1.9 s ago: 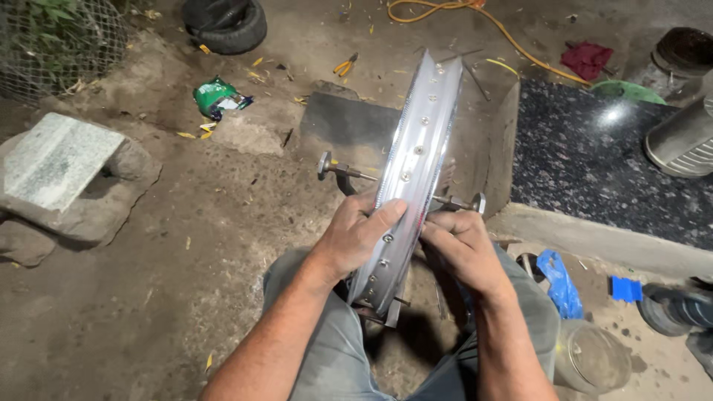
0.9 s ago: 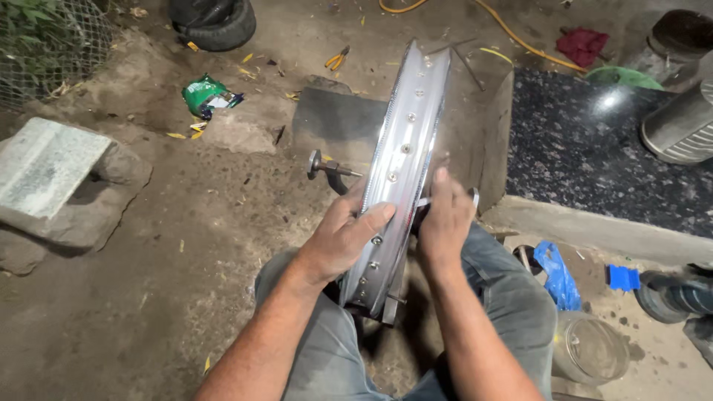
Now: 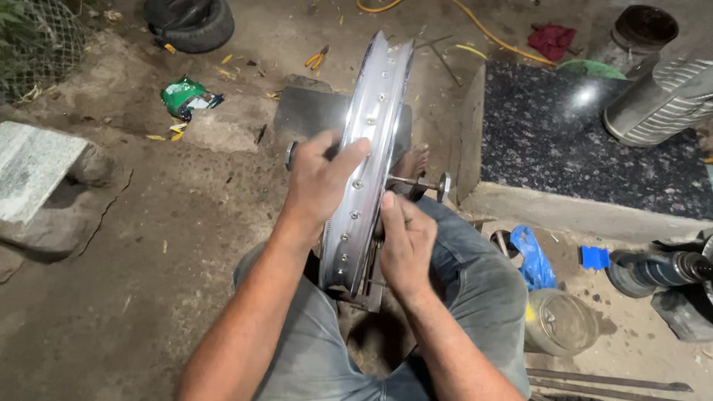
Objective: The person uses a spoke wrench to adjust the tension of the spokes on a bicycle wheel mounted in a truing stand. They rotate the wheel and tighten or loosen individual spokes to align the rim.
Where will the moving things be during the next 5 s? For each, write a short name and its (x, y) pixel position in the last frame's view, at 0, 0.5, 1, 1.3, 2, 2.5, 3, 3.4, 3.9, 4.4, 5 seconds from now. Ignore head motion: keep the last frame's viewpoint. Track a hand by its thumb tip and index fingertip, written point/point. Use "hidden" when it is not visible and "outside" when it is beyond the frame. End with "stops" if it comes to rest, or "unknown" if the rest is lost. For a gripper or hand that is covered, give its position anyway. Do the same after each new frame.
silver spoked wheel: (365, 163) (357, 153) (362, 151) (358, 152) (360, 149) (364, 150) (363, 152) (367, 152) (369, 143) (362, 145) (366, 151)
small metal spoke wrench: (382, 206) (386, 186) (402, 168) (400, 156) (404, 183) (397, 187) (412, 154) (415, 174) (412, 187) (410, 197) (400, 206)
left hand: (362, 155)/(365, 145) (344, 179)/(353, 159) (349, 178)/(353, 166) (348, 178)/(353, 168) (352, 151)/(354, 129) (358, 178)/(368, 168) (357, 175)/(369, 165) (360, 179)/(376, 173) (361, 176)/(371, 170) (358, 168)/(358, 142) (355, 171)/(368, 183)
right hand: (387, 199)/(380, 224) (390, 190)/(389, 184) (392, 168)/(391, 158) (398, 153)/(397, 150) (402, 185)/(398, 188) (384, 187)/(388, 180) (401, 156)/(405, 142) (405, 175)/(406, 170) (376, 200)/(382, 208) (392, 183)/(390, 185) (384, 197)/(384, 203)

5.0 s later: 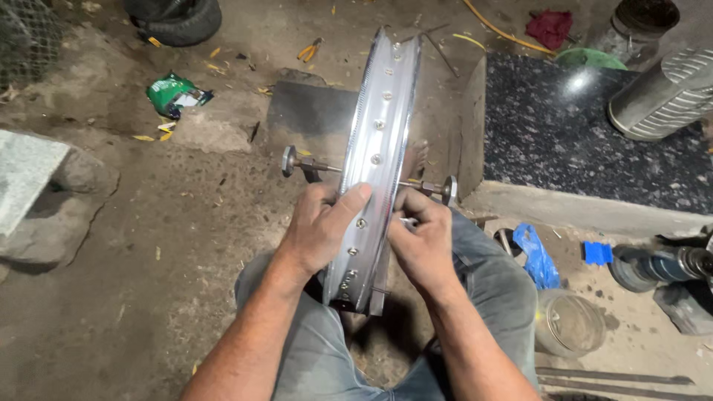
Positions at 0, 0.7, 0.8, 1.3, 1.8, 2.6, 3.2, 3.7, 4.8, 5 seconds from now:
silver spoked wheel: (374, 167) (372, 166) (371, 165) (368, 163) (371, 175) (374, 166) (373, 171) (366, 181) (372, 171) (370, 171)
small metal spoke wrench: (408, 222) (408, 161) (408, 152) (401, 198) (406, 205) (413, 218) (410, 146) hidden (415, 184) (426, 158)
left hand: (363, 189)/(376, 199) (362, 192)/(378, 184) (362, 190)/(378, 183) (358, 190)/(374, 180) (366, 166)/(366, 147) (363, 192)/(380, 189) (365, 196)/(382, 159) (365, 180)/(373, 152) (365, 185)/(369, 175) (363, 188)/(375, 178)
right hand: (391, 212)/(391, 218) (390, 150)/(396, 133) (393, 160)/(400, 144) (415, 189)/(414, 198) (393, 222)/(392, 208) (402, 213)/(399, 208) (400, 159)/(406, 135) (386, 247)/(385, 236) (397, 180)/(397, 175) (408, 164)/(414, 142)

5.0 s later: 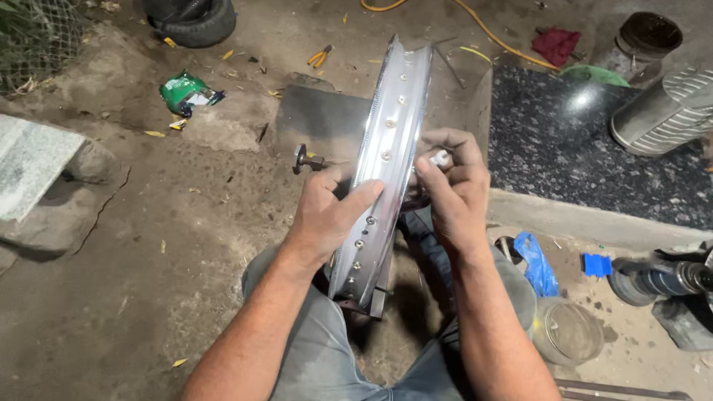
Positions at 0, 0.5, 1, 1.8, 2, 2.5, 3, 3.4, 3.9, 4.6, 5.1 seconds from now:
small metal spoke wrench: (438, 160) (430, 183) (423, 205) (423, 211) (423, 212) (422, 216) (422, 208) (418, 149) (421, 175) (424, 209) (416, 161)
left hand: (376, 187)/(387, 178) (385, 186)/(388, 177) (379, 185)/(381, 164) (381, 190)/(386, 181) (380, 183)/(382, 176) (378, 188)/(383, 175) (378, 186)/(388, 190) (379, 188)/(392, 175) (381, 179)/(389, 165) (378, 186)/(383, 172) (376, 193)/(393, 180)
right hand: (420, 166)/(427, 145) (387, 223)/(390, 226) (414, 201)/(415, 202) (396, 214)/(400, 212) (380, 219)/(381, 220) (406, 211)/(405, 215) (402, 202)/(407, 211) (407, 156)/(404, 150) (380, 229)/(376, 233) (414, 202)/(414, 213) (401, 160)/(404, 147)

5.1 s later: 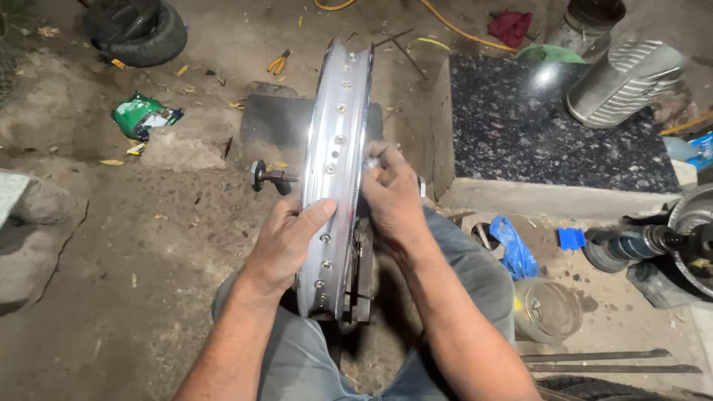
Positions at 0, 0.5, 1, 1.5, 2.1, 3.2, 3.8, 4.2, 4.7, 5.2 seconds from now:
small metal spoke wrench: (371, 164) (377, 187) (383, 210) (387, 188) (381, 166) (378, 205) (390, 193) (387, 203) (384, 208) hidden
left hand: (330, 203)/(349, 186) (332, 199)/(343, 185) (331, 198)/(334, 180) (333, 198)/(343, 182) (331, 198)/(341, 178) (326, 209)/(338, 194) (333, 214)/(345, 197) (332, 217)/(349, 202) (332, 221)/(346, 198) (330, 206)/(349, 188)
right hand: (355, 165)/(358, 151) (357, 248)/(355, 244) (379, 207)/(375, 205) (367, 188)/(370, 178) (372, 181)/(378, 163) (368, 203)/(372, 205) (375, 189)/(376, 183) (372, 196)/(376, 192) (375, 216)/(378, 213) (342, 236)/(334, 227)

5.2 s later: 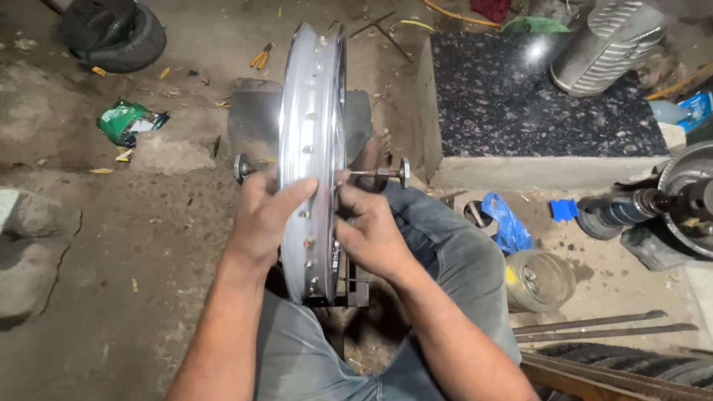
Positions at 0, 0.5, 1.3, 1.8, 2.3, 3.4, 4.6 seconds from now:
silver spoked wheel: (312, 165) (314, 148) (312, 154) (310, 156) (312, 147) (308, 165) (315, 155)
small metal spoke wrench: hidden hidden hidden (351, 208) (350, 125) hidden (373, 152)
left hand: (310, 181)/(330, 164) (306, 175)/(322, 183) (295, 192)/(302, 183) (298, 184)/(296, 165) (310, 183)/(331, 175) (307, 162)/(318, 145) (312, 175)/(319, 153)
right hand: (327, 214)/(318, 205) (344, 187)/(346, 197) (331, 238)/(333, 237) (350, 209)/(350, 211) (342, 141)/(343, 125) (342, 205)/(338, 192) (354, 159)/(353, 148)

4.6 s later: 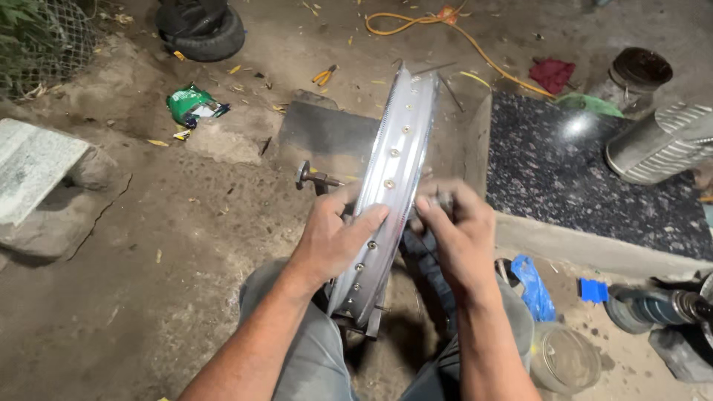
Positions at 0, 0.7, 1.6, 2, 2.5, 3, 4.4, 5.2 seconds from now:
small metal spoke wrench: (437, 202) (438, 207) (421, 222) (429, 219) (405, 218) (418, 233) hidden (408, 238)
left hand: (381, 211)/(389, 192) (383, 209)/(389, 191) (383, 210)/(392, 200) (384, 212)/(391, 201) (379, 184)/(384, 176) (384, 197)/(387, 194) (379, 204)/(387, 202) (361, 225)/(374, 229)
right hand: (418, 204)/(418, 194) (413, 209)/(418, 206) (411, 218)/(413, 222) (412, 219)/(419, 216) (405, 232)/(405, 235) (402, 224)/(400, 230) (389, 248)/(386, 253) (400, 225)/(403, 218)

